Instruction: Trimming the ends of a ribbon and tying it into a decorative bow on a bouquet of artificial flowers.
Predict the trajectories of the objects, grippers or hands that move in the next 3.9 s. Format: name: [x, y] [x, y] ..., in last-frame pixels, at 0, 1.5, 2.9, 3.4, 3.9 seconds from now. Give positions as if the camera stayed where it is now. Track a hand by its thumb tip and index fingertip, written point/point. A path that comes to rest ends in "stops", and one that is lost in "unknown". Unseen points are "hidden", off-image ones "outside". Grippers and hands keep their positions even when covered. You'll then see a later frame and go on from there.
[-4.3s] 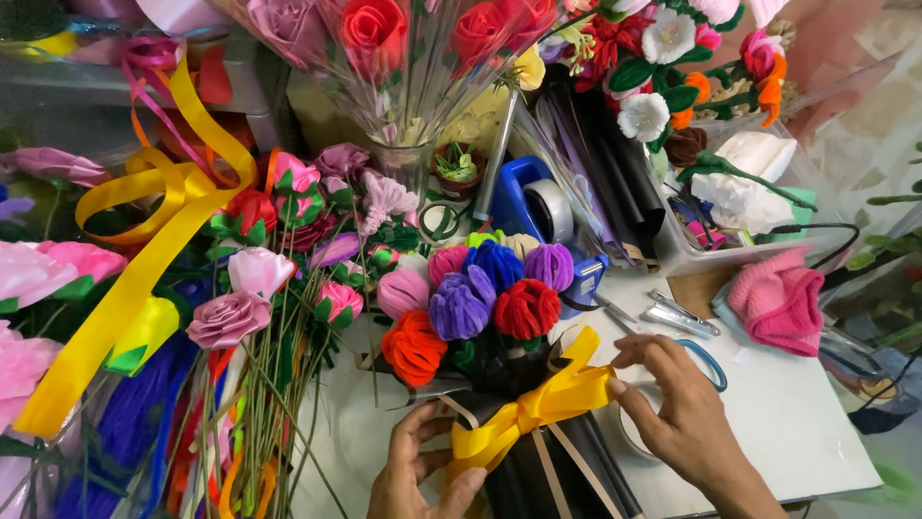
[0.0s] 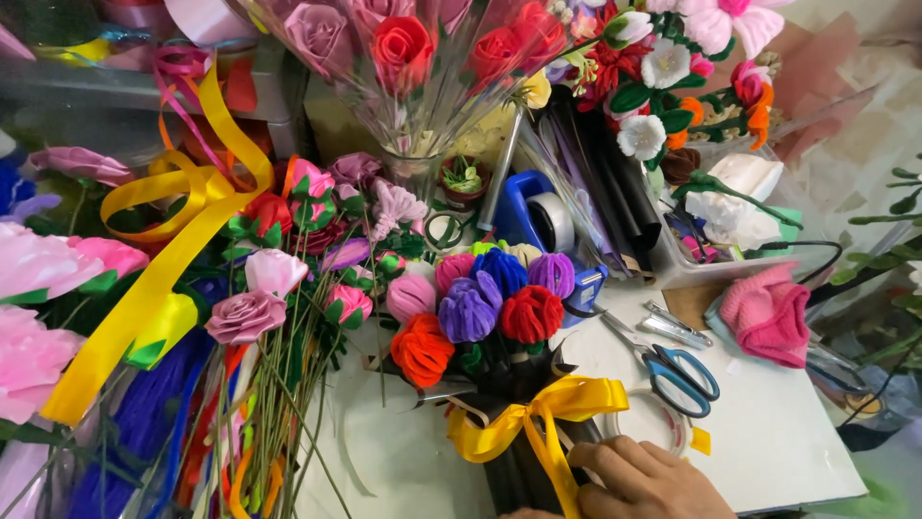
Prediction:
left hand: [535, 504]/[550, 484] [527, 430]/[536, 416] unknown
right hand: [576, 504]/[581, 502] [595, 446]/[596, 487] outside unknown

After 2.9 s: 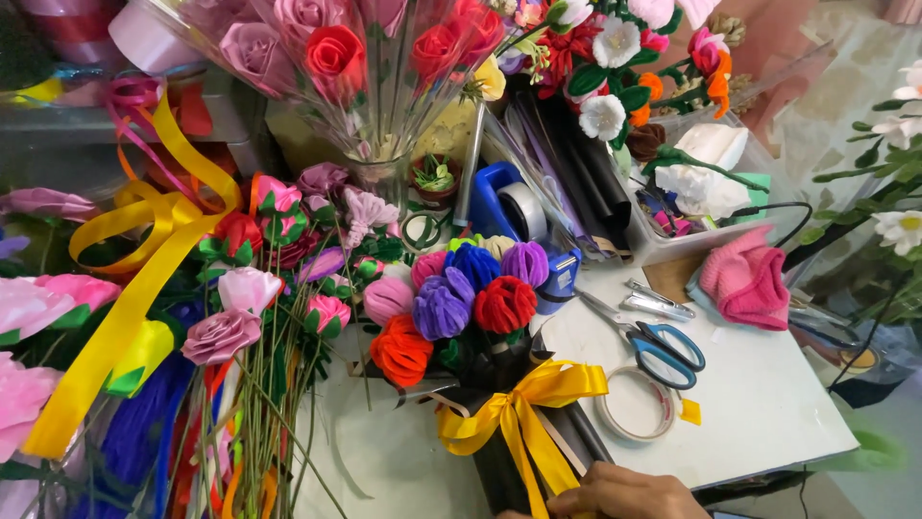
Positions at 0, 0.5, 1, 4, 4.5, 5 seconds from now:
multicolored tulip bouquet in black wrap: [483, 350] [483, 350] [483, 350] hidden hidden [319, 261]
yellow satin ribbon bow: [513, 402] [516, 402] [520, 402] hidden hidden [401, 310]

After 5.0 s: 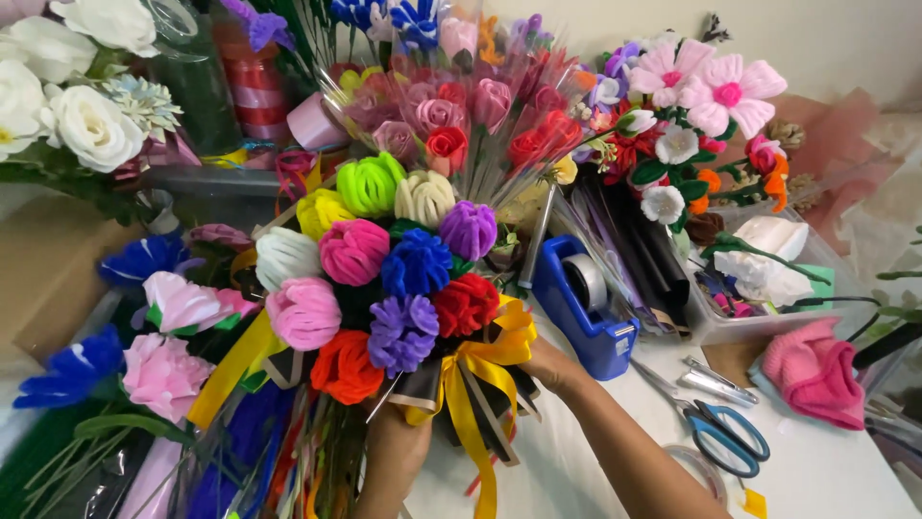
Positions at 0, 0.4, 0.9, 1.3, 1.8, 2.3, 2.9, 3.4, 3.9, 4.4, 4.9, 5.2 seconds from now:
multicolored tulip bouquet in black wrap: [401, 303] [414, 320] [416, 323] [417, 324] [418, 327] [415, 318] stops
yellow satin ribbon bow: [464, 355] [456, 354] [459, 358] [459, 362] [464, 365] [461, 362] [469, 361] [486, 359] [538, 363] [531, 354] [469, 379] [474, 360]
blue-handled scissors: [703, 421] [703, 421] [703, 421] [703, 421] [703, 421] [703, 421] [703, 421] [703, 421] [700, 414] [737, 420] [609, 452] [595, 448]
right hand: [493, 402]/[481, 390] [479, 346]/[466, 342] [515, 357]/[506, 293] [494, 373]/[495, 312] [506, 368]/[493, 356] [570, 392]/[568, 375] [554, 457]/[552, 455] [608, 435]/[596, 442] [721, 436]/[734, 424] [769, 451]/[779, 458] [593, 488]/[599, 478] [572, 474]/[587, 469]

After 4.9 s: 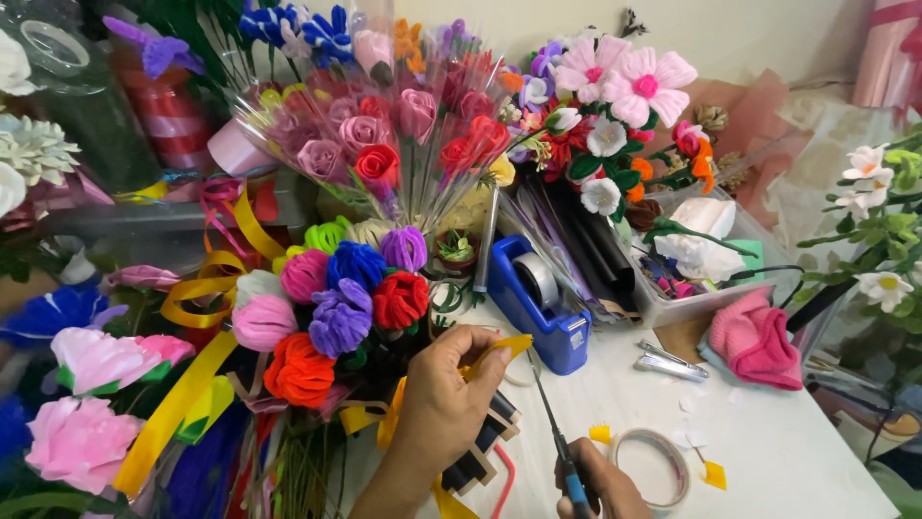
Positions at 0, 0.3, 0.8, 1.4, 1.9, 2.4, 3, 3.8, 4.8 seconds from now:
yellow satin ribbon bow: [403, 399] [409, 379] [413, 375] [413, 369] stops
blue-handled scissors: [562, 448] [549, 446] [548, 443] [546, 443] [546, 439] [551, 438] stops
left hand: [502, 348]/[505, 350] [507, 358]/[510, 368] [512, 361]/[515, 373] [518, 358]/[516, 370] [520, 361]/[520, 374] [519, 362]/[521, 374] [526, 362]/[520, 379] [517, 369]/[521, 379] [522, 370]/[525, 380]
right hand: [546, 488]/[556, 475] [527, 477]/[544, 468] [528, 473]/[547, 475] [530, 469]/[551, 478] [529, 467]/[552, 478] [537, 468]/[559, 482] [528, 464]/[551, 477] [526, 459]/[541, 471] [529, 456]/[551, 473]

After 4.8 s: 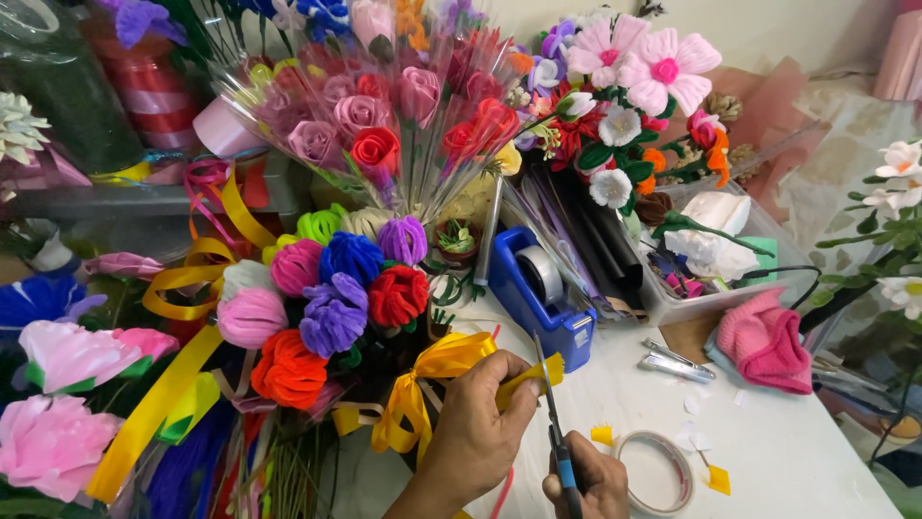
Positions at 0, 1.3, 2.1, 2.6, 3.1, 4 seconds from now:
blue-handled scissors: [558, 438] [559, 439] [561, 440] [562, 441] [633, 443] [704, 458]
thin red strip: [510, 474] [510, 474] [510, 474] [510, 474] [510, 474] [521, 389]
left hand: [536, 378]/[538, 387] [542, 381]/[542, 391] [542, 389]/[543, 400] [544, 392]/[545, 401] [549, 442]/[538, 424] [547, 471]/[544, 419]
right hand: [539, 465]/[559, 481] [544, 472]/[564, 483] [544, 471]/[563, 481] [544, 474]/[567, 486] [619, 479]/[592, 457] [689, 482]/[662, 477]

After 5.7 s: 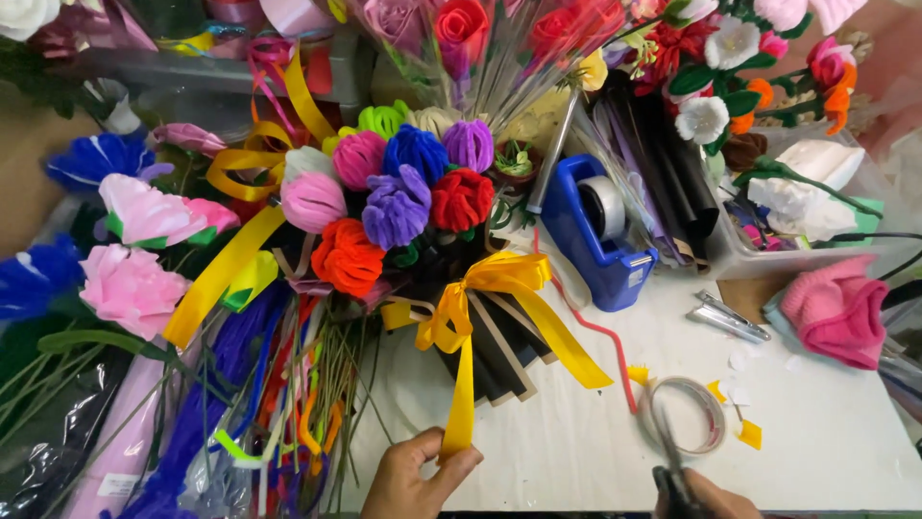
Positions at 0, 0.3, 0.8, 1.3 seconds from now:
blue-handled scissors: [676, 476] [598, 502] [539, 514] [524, 506]
left hand: [475, 446]/[473, 457] [468, 480]/[489, 482] [484, 494]/[493, 503] [475, 472]/[487, 492]
right hand: [656, 505]/[663, 511] [615, 509]/outside outside outside

